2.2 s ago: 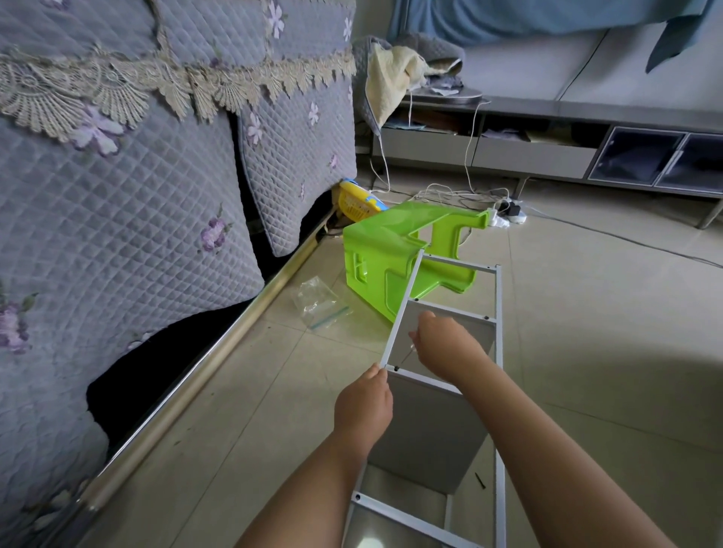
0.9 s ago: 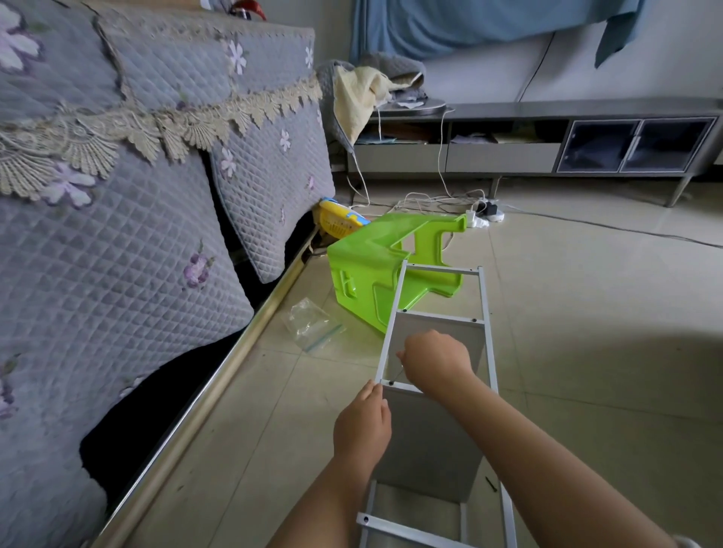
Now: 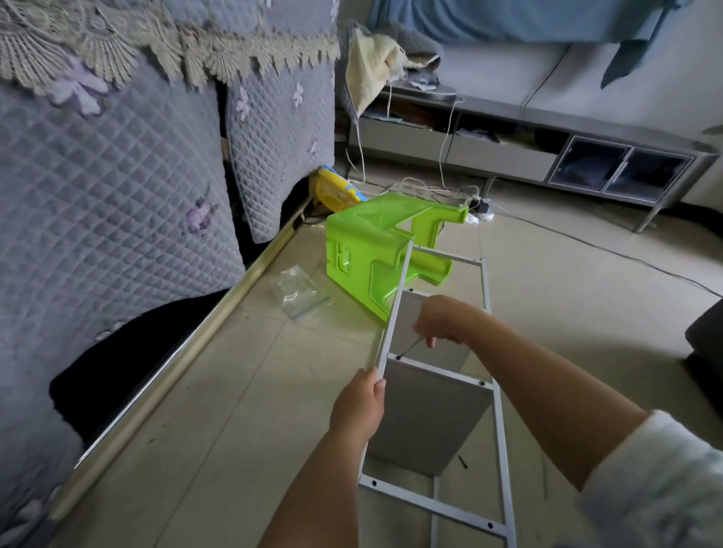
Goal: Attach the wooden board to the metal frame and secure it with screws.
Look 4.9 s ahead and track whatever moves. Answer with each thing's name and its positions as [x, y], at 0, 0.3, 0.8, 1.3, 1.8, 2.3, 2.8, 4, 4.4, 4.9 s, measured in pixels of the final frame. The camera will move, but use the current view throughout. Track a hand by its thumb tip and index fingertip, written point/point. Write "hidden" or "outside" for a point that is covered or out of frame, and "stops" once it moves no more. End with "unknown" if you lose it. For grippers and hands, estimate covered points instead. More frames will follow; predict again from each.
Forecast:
white metal rack frame: [438, 379] [439, 377] [437, 380] [430, 377] [400, 393] [370, 392] [368, 392] [397, 411] [408, 400] [404, 387]
clear-handled screwdriver: [415, 343] [415, 349] [417, 346] [414, 347] [556, 482] [517, 509] stops
left hand: [378, 373]/[374, 361] [379, 373]/[377, 352] [379, 379]/[378, 355] [379, 376]/[376, 352] [495, 380]/[482, 351] [497, 365]/[484, 339] [490, 365]/[493, 339] [385, 334]/[378, 338] [404, 318]/[394, 322] [398, 305]/[388, 307]
right hand: [416, 325]/[421, 322] [423, 337]/[422, 340] [434, 337]/[441, 353] [425, 336]/[429, 339] [563, 491]/[573, 507] [528, 527]/[525, 520] [468, 494]/[466, 480] [477, 309]/[469, 324] [501, 326]/[491, 332] [492, 322]/[485, 324]

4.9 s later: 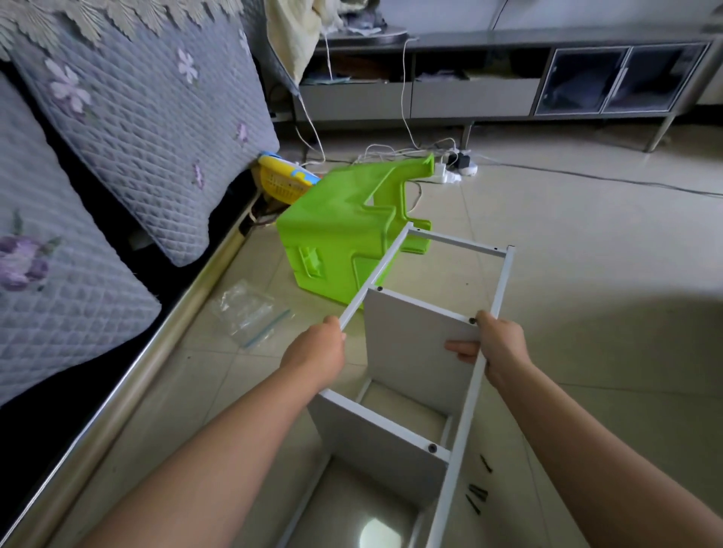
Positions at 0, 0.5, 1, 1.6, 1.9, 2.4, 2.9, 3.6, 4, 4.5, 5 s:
white metal rack frame: [390, 407] [387, 376] [439, 347] [448, 332] [441, 340] [432, 377] stops
left hand: [339, 324]/[329, 328] [339, 297]/[332, 301] [402, 278]/[396, 275] [415, 264]/[411, 258] [456, 277]/[438, 270] [661, 424]/[638, 407] outside outside outside outside [621, 476]/[615, 464]
right hand: [476, 320]/[466, 324] [461, 283]/[457, 286] [528, 271]/[523, 275] [535, 254]/[528, 261] [556, 264]/[542, 277] outside outside outside outside outside outside

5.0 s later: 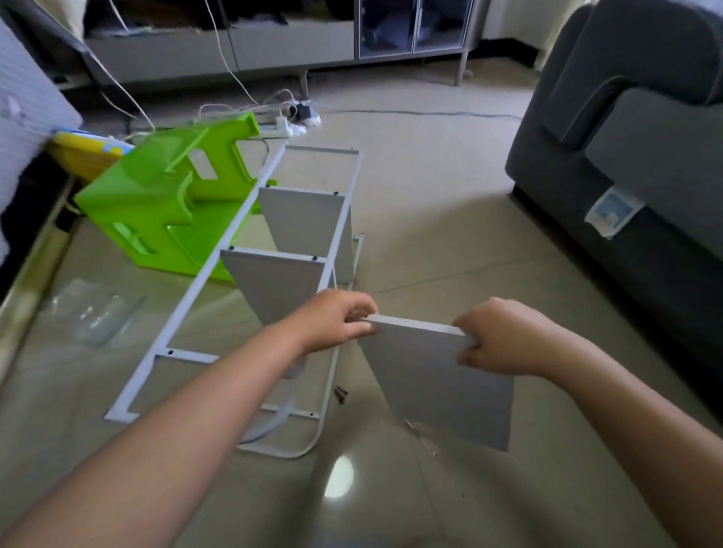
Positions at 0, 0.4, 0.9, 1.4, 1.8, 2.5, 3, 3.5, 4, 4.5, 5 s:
white wooden board: [443, 379] [352, 440] [271, 458] [247, 443] [237, 414] [240, 412] [231, 403] [234, 405] [227, 408] [226, 408] [211, 420]
left hand: [378, 327]/[377, 321] [226, 358]/[264, 345] [229, 362]/[231, 362] [210, 360]/[221, 369] [217, 375]/[231, 374] [221, 365]/[227, 364] [218, 360]/[220, 356] [250, 390]/[244, 373] [255, 386]/[260, 368] [266, 382]/[263, 369] [261, 385]/[243, 382]
right hand: [454, 345]/[450, 330] [380, 391]/[382, 388] [322, 407]/[346, 417] [314, 437]/[330, 439] [291, 421]/[293, 409] [305, 403]/[322, 414] [293, 393]/[303, 399] [287, 392]/[295, 395] [283, 397]/[285, 399] [289, 394]/[293, 398] [294, 384]/[299, 421]

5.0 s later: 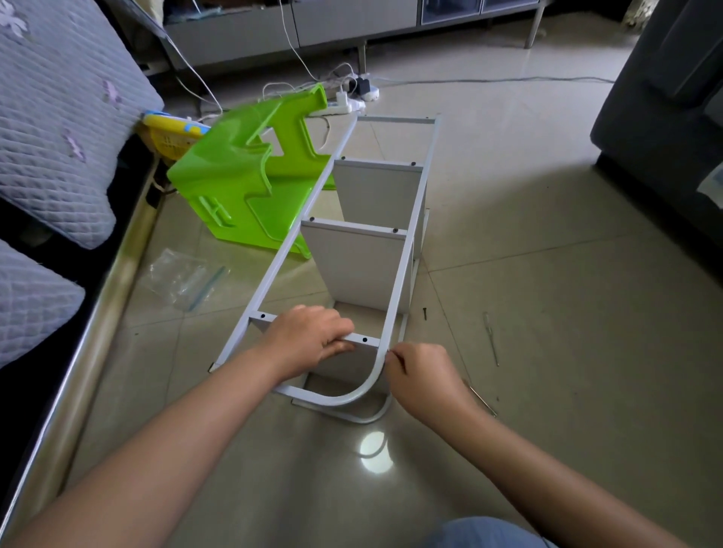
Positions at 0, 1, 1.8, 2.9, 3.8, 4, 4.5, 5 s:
black screw: hidden hidden [411, 369] [410, 377] [371, 334] [374, 332] [370, 329] [370, 327]
left hand: [355, 343]/[334, 341] [354, 342]/[345, 330] [347, 306]/[345, 310] [351, 305]/[342, 306] [325, 333]/[331, 327] [334, 322]/[342, 315] [335, 319]/[334, 316] [338, 314]/[336, 309]
right hand: [388, 343]/[397, 379] [385, 361]/[379, 359] [417, 377]/[418, 378] [419, 383]/[414, 386] [380, 331]/[379, 343] [401, 355]/[390, 354] [375, 319]/[365, 322] [361, 323]/[358, 326]

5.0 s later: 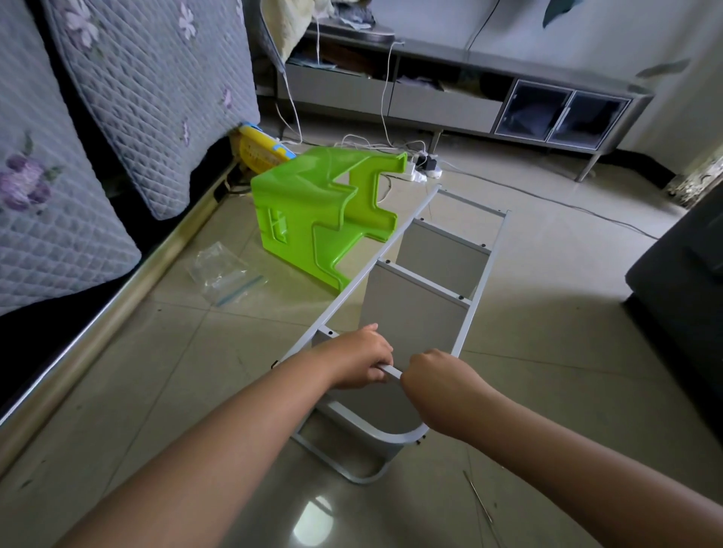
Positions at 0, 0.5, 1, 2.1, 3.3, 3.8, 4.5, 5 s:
white wooden board: [371, 404] [371, 401] [373, 400] [389, 401] stops
clear-handled screwdriver: [483, 507] [483, 507] [483, 507] [543, 400] [481, 366] [466, 371] [450, 359] [451, 356]
left hand: [386, 362]/[382, 357] [388, 362]/[383, 357] [394, 372]/[384, 366] [399, 339]/[390, 302] stops
right hand: [418, 381]/[409, 382] [421, 378]/[405, 374] [457, 380]/[456, 368] [539, 392]/[541, 398] [504, 345]/[486, 349] [477, 354]/[461, 356] [427, 317]/[475, 335] [436, 318]/[476, 341]

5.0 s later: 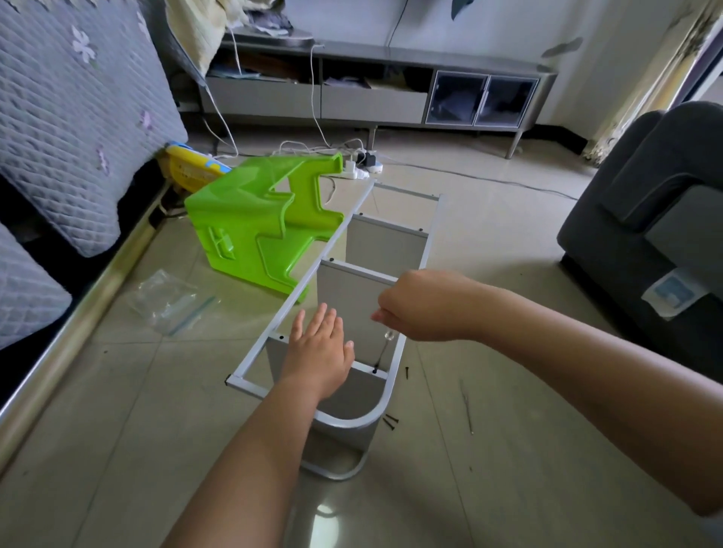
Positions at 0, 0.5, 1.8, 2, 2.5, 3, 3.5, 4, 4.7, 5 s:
clear-handled screwdriver: [386, 340] [388, 345] [387, 346] [391, 347] [391, 348] [394, 345] [388, 352] [381, 362] [368, 375] [372, 370]
left hand: [348, 333]/[336, 304] [348, 333]/[338, 306] [348, 332]/[339, 308] [349, 331]/[340, 307] [349, 331]/[341, 311] [349, 331]/[340, 318] [350, 331]/[341, 320] [348, 331]/[341, 325] [346, 333]/[340, 333] [347, 331]/[341, 331]
right hand: [370, 307]/[407, 322] [372, 315]/[412, 322] [368, 318]/[403, 326] [391, 340]/[389, 321] [387, 342]/[382, 318] [397, 339]/[398, 323] [397, 330]/[411, 353] [393, 326]/[393, 335] [365, 347]/[378, 345] [398, 342]/[410, 348]

